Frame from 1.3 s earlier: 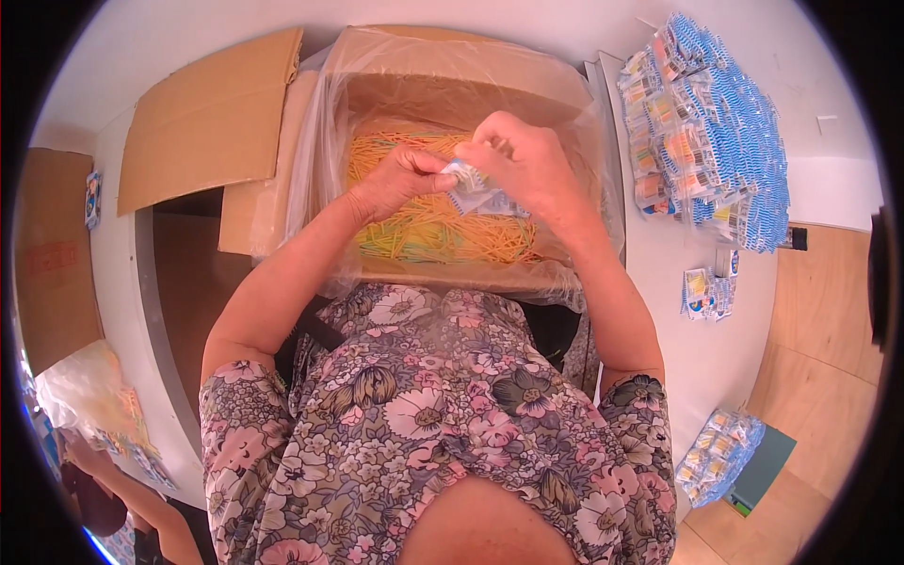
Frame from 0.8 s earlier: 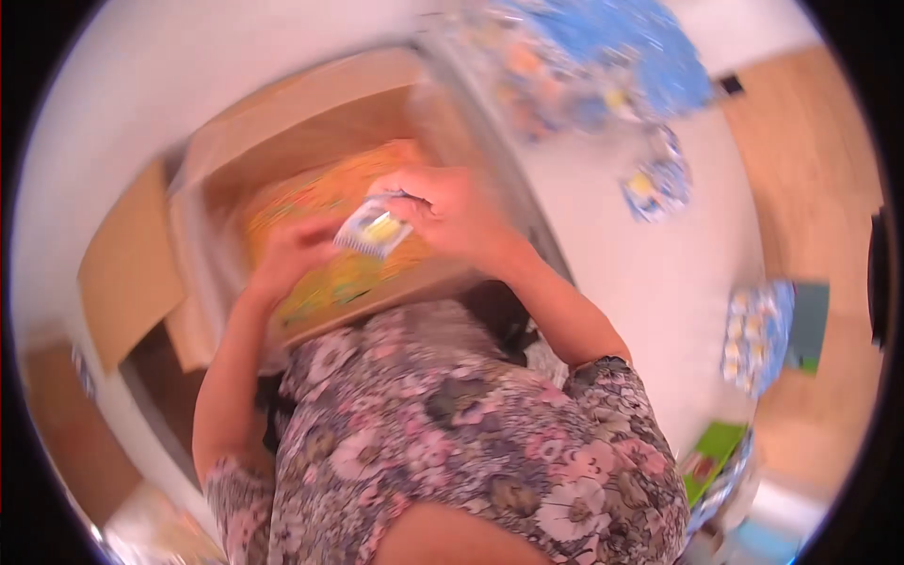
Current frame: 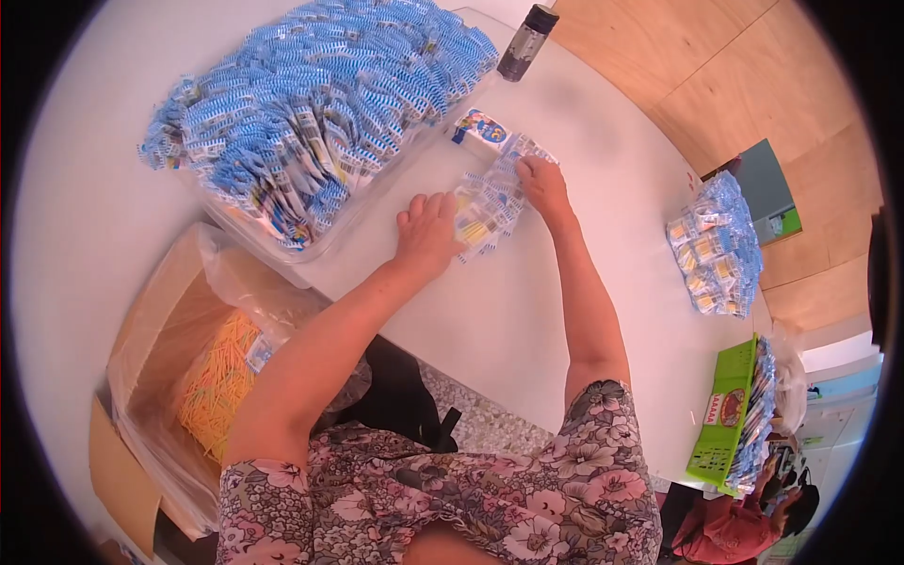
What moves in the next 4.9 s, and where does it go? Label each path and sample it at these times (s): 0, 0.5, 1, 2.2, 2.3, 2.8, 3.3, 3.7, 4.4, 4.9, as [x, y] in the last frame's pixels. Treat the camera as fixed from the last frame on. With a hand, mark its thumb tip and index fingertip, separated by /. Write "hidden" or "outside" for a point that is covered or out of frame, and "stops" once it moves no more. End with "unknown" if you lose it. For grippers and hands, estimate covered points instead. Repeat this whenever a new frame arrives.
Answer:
bunch of blue-and-white packets: [492, 202] [467, 230] [475, 244] [461, 254] [464, 260] [361, 182] hidden hidden [313, 202] [313, 202]
left hand: [456, 247]/[450, 199] [457, 259]/[450, 206] [471, 272]/[462, 223] [462, 278]/[451, 234] [460, 282]/[450, 235] [293, 183]/[304, 163] [307, 193]/[311, 181] [320, 194]/[332, 179] [242, 334]/[238, 330] [267, 353]/[261, 342]
right hand: [522, 164]/[525, 163] [488, 221]/[482, 200] [462, 278]/[475, 216] [461, 276]/[471, 230] [465, 277]/[472, 248] [382, 182]/[408, 153] [339, 158]/[363, 143] [365, 162]/[376, 151] [415, 137]/[395, 104] [339, 226]/[324, 199]

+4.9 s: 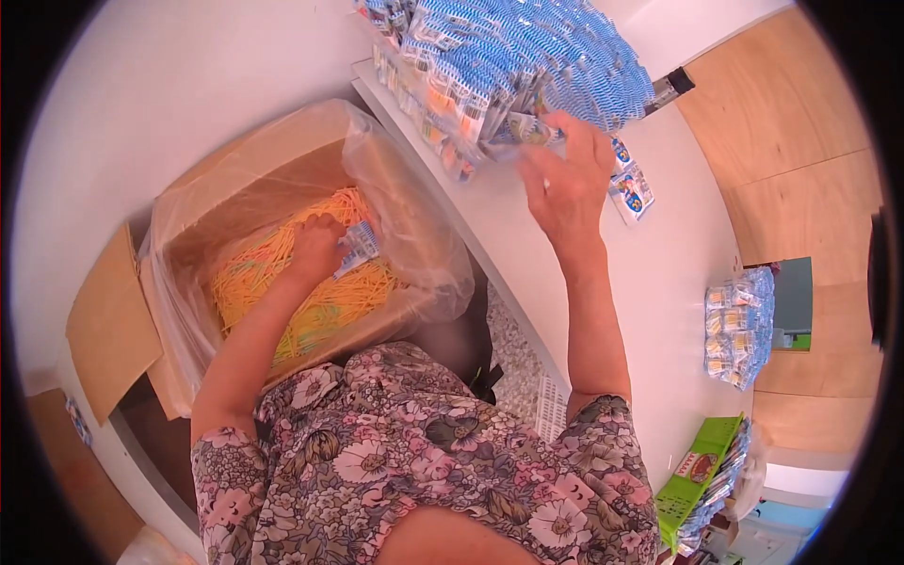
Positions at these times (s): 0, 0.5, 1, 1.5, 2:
bunch of blue-and-white packets: [524, 133] [532, 126] [549, 118] [527, 118] [516, 123]
left hand: [342, 251]/[341, 239] [329, 260]/[327, 250] [327, 260]/[324, 251] [334, 261]/[333, 242] [350, 260]/[340, 235]
right hand: [525, 161]/[534, 135] [573, 113]/[587, 118] [584, 105]/[597, 110] [541, 105]/[560, 99] [541, 117]/[573, 92]

